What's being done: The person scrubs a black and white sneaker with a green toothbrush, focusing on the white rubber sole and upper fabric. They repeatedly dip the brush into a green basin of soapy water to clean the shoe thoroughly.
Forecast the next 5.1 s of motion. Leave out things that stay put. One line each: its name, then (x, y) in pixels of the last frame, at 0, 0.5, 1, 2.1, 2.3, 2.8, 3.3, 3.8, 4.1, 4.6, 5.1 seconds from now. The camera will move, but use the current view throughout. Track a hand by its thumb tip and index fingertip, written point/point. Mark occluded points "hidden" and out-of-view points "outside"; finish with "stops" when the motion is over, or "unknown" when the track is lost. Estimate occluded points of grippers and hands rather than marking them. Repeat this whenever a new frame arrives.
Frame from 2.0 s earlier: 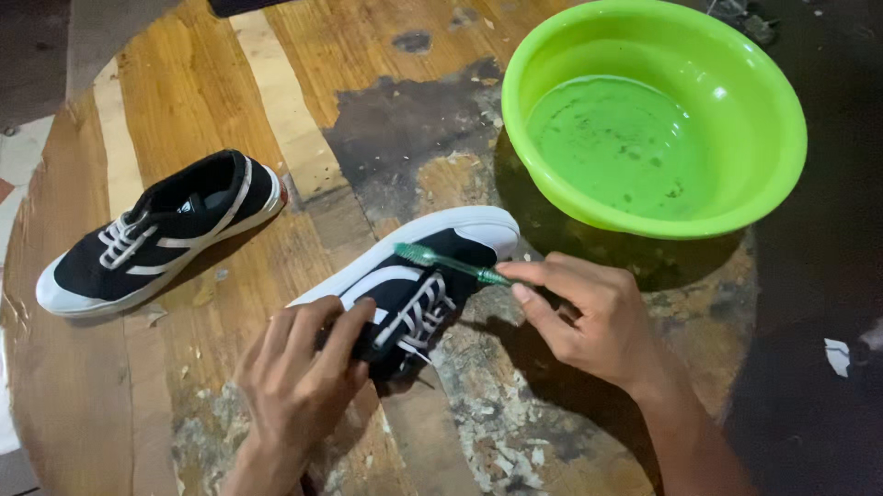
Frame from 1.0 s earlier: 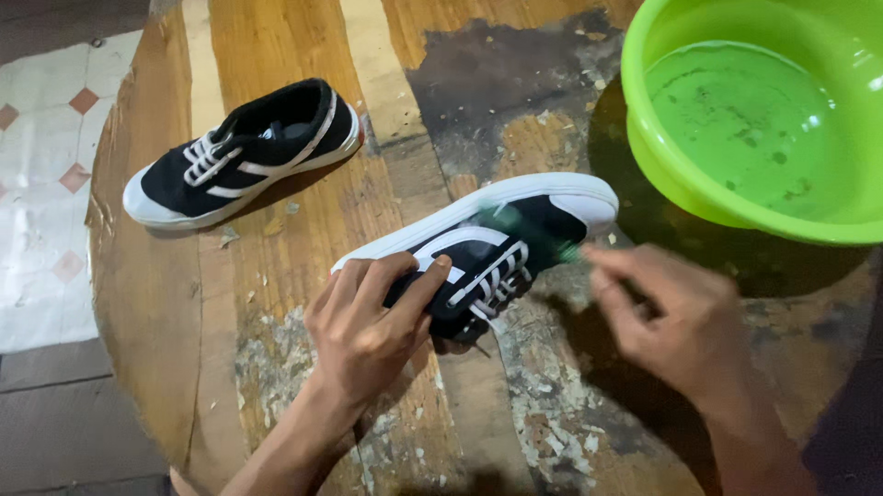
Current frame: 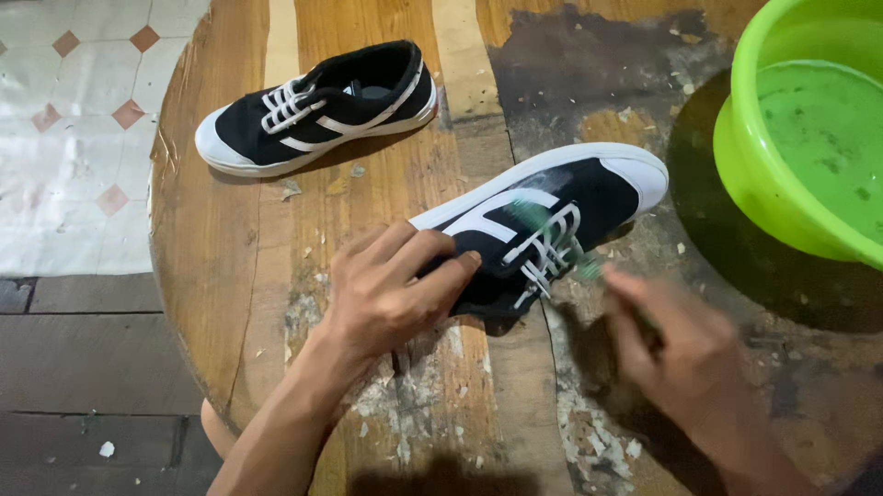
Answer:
black and white sneaker: (531, 225) (523, 231) (525, 233) (523, 241) (522, 244) (518, 241) (528, 248) (540, 245) (525, 238) (507, 238) (501, 233)
green toothbrush: (579, 262) (590, 261) (585, 275) (555, 277) (552, 277) (557, 285) (577, 274) (629, 252) (617, 240) (603, 232) (555, 261)
left hand: (476, 248)/(468, 264) (477, 259)/(465, 278) (482, 266)/(457, 308) (493, 288)/(468, 324) (489, 291)/(477, 319) (478, 289)/(490, 303) (455, 272)/(491, 286) (482, 286)/(513, 284) (473, 267)/(490, 273) (486, 268)/(483, 279) (476, 259)/(482, 271)
right hand: (612, 307)/(605, 274) (608, 312)/(609, 280) (607, 314)/(599, 289) (587, 338)/(565, 293) (586, 303)/(572, 282) (590, 311)/(585, 284) (609, 305)/(610, 282) (641, 301)/(626, 252) (628, 286)/(617, 245) (617, 272)/(608, 234) (590, 299)/(572, 257)

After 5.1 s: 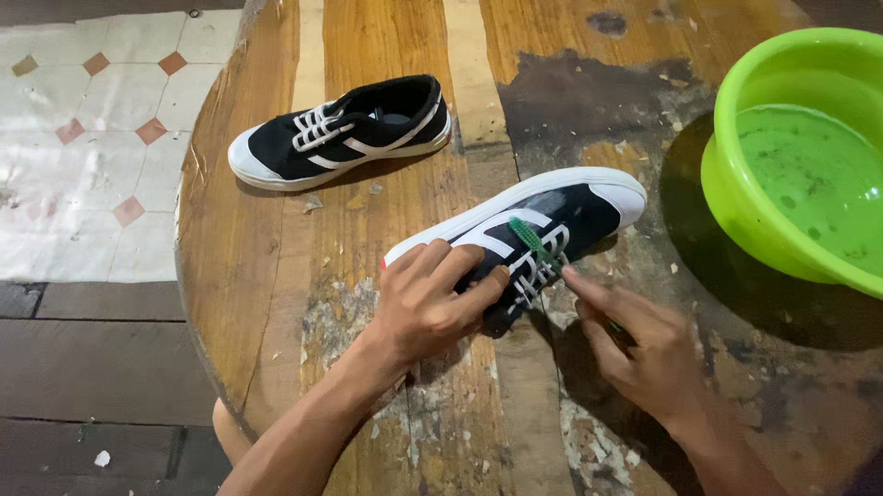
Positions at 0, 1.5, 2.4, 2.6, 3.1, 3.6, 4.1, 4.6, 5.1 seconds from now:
green toothbrush: (561, 271) (605, 254) (554, 282) (605, 249) (556, 278) (548, 284) (591, 255) (593, 253) (541, 290)
left hand: (494, 262)/(499, 274) (491, 271)/(501, 272) (496, 273)/(501, 274) (490, 268)/(499, 272) (495, 274)/(500, 270) (489, 269)/(503, 270) (489, 267)/(499, 270) (472, 261)/(486, 277) (471, 262)/(486, 277)
right hand: (593, 308)/(578, 266) (610, 298)/(602, 254) (582, 319)/(568, 277) (613, 293)/(606, 254) (581, 319)/(566, 279) (583, 320)/(566, 280) (602, 300)/(593, 258) (605, 302)/(592, 263) (577, 330)/(557, 292)

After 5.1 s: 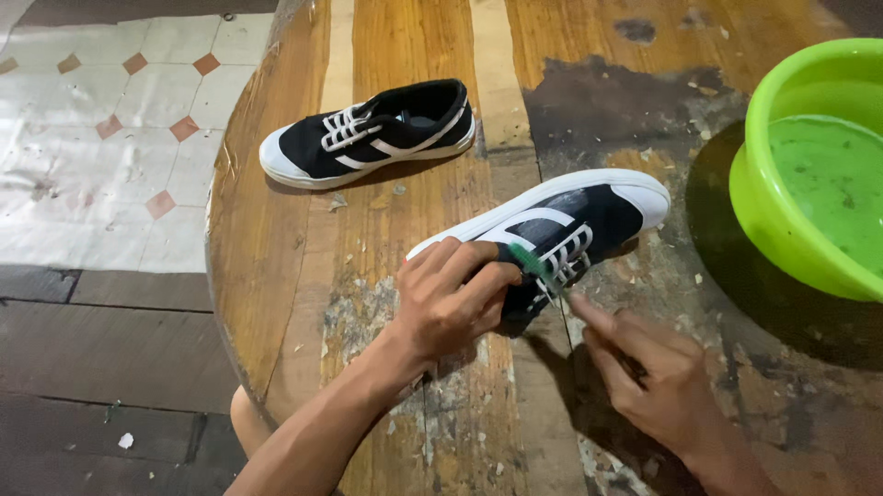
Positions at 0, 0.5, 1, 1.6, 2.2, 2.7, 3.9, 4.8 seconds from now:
black and white sneaker: (538, 241) (536, 243) (536, 245) (540, 246) (539, 244) (536, 245) (538, 249) (545, 260)
green toothbrush: (563, 293) (592, 270) (630, 249) (558, 295) (627, 245) (596, 268) (591, 276) (589, 284)
left hand: (496, 262)/(510, 277) (497, 263)/(510, 278) (509, 265)/(515, 282) (523, 280)/(523, 289) (502, 274)/(518, 284) (515, 273)/(518, 283) (516, 278)/(520, 284) (514, 278)/(523, 289)
right hand: (598, 334)/(580, 296) (612, 313)/(601, 272) (633, 292)/(627, 252) (593, 328)/(575, 286) (632, 290)/(624, 253) (615, 311)/(602, 270) (613, 308)/(610, 295) (610, 313)/(608, 294)

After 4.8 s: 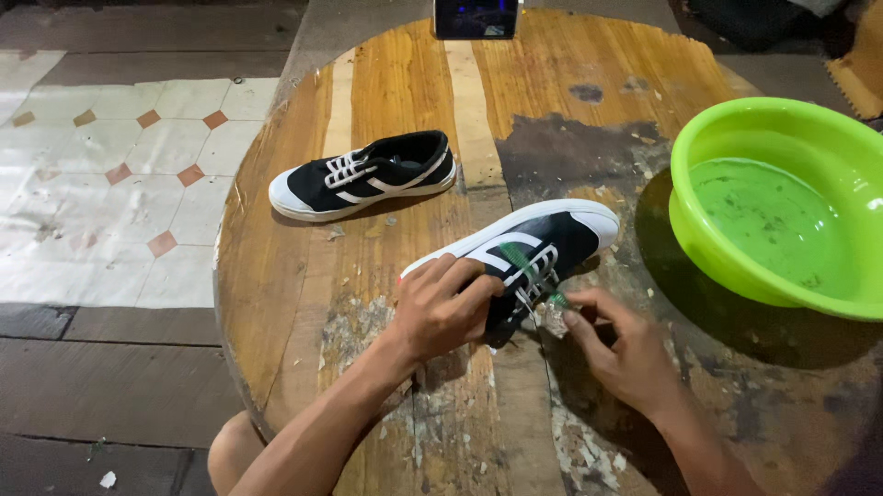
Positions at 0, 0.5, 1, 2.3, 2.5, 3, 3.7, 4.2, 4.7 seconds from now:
black and white sneaker: (510, 266) (509, 258) (510, 255) stops
green toothbrush: (552, 293) (564, 280) (560, 290) (571, 275) (564, 275) (561, 282) (564, 280) (557, 283) (585, 264)
right hand: (571, 316)/(568, 301) (584, 310)/(578, 293) (577, 319)/(570, 305) (585, 310)/(579, 287) (589, 305)/(581, 289) (583, 312)/(574, 293) (582, 314)/(572, 287) (583, 314)/(576, 287) (594, 300)/(590, 273)

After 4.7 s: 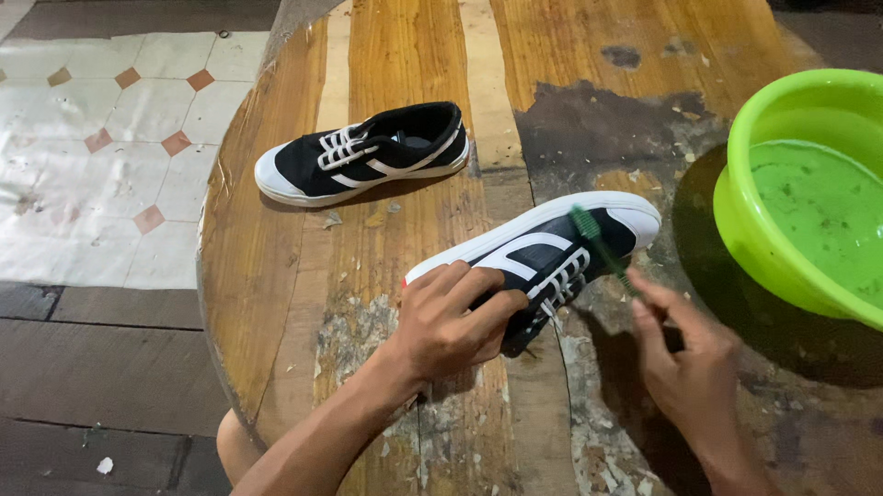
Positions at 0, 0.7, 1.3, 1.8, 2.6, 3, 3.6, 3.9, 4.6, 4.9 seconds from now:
green toothbrush: (622, 273) (625, 275) (578, 308) (620, 283) (616, 282) (613, 281) (573, 307) (583, 301) (609, 286) (611, 291)
left hand: (509, 292)/(517, 301) (517, 303)/(516, 301) (511, 299)/(517, 302) (515, 301)/(517, 301) (516, 300)/(514, 301) (512, 299)/(516, 301) (517, 304)/(518, 300) (514, 300)/(517, 302) (522, 305)/(516, 301) (508, 298)/(518, 301)
right hand: (631, 317)/(627, 284) (637, 311)/(633, 282) (603, 339)/(593, 306) (629, 320)/(626, 286) (632, 320)/(623, 286) (627, 320)/(617, 287) (604, 340)/(593, 305) (606, 336)/(596, 303) (625, 324)/(618, 290) (621, 323)/(621, 314)

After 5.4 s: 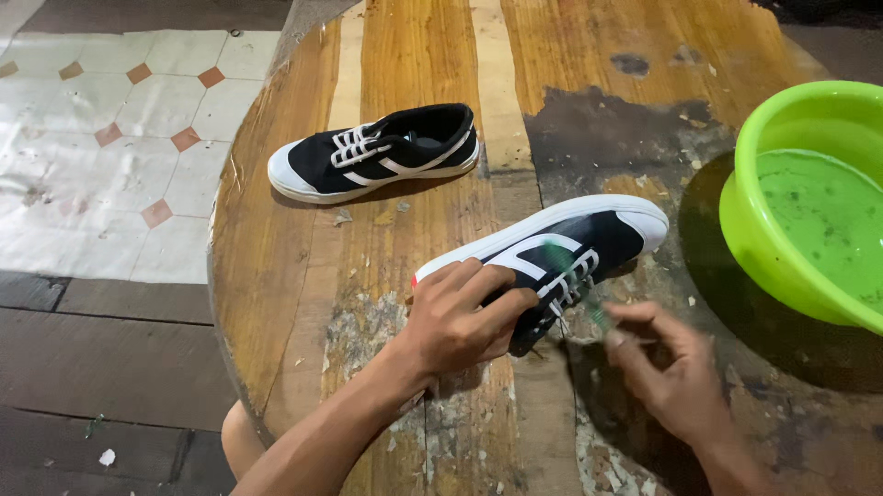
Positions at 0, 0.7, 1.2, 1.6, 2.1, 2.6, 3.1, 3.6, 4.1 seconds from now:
green toothbrush: (596, 310) (601, 298) (584, 307) (618, 284) (612, 283) (565, 296) (569, 288) (572, 293) (583, 306)
left hand: (525, 298)/(530, 297) (530, 298)/(532, 300) (529, 296)/(532, 300) (525, 299)/(532, 302) (519, 300)/(524, 318) (536, 308)/(528, 332) (517, 313)/(529, 335) (535, 309)/(534, 334) (542, 299)/(535, 311)
right hand: (612, 336)/(606, 315) (617, 334)/(612, 308) (609, 335)/(601, 311) (631, 310)/(626, 284) (617, 316)/(613, 290) (586, 331)/(582, 305) (583, 324)/(578, 295) (584, 329)/(580, 298) (607, 336)/(599, 307)

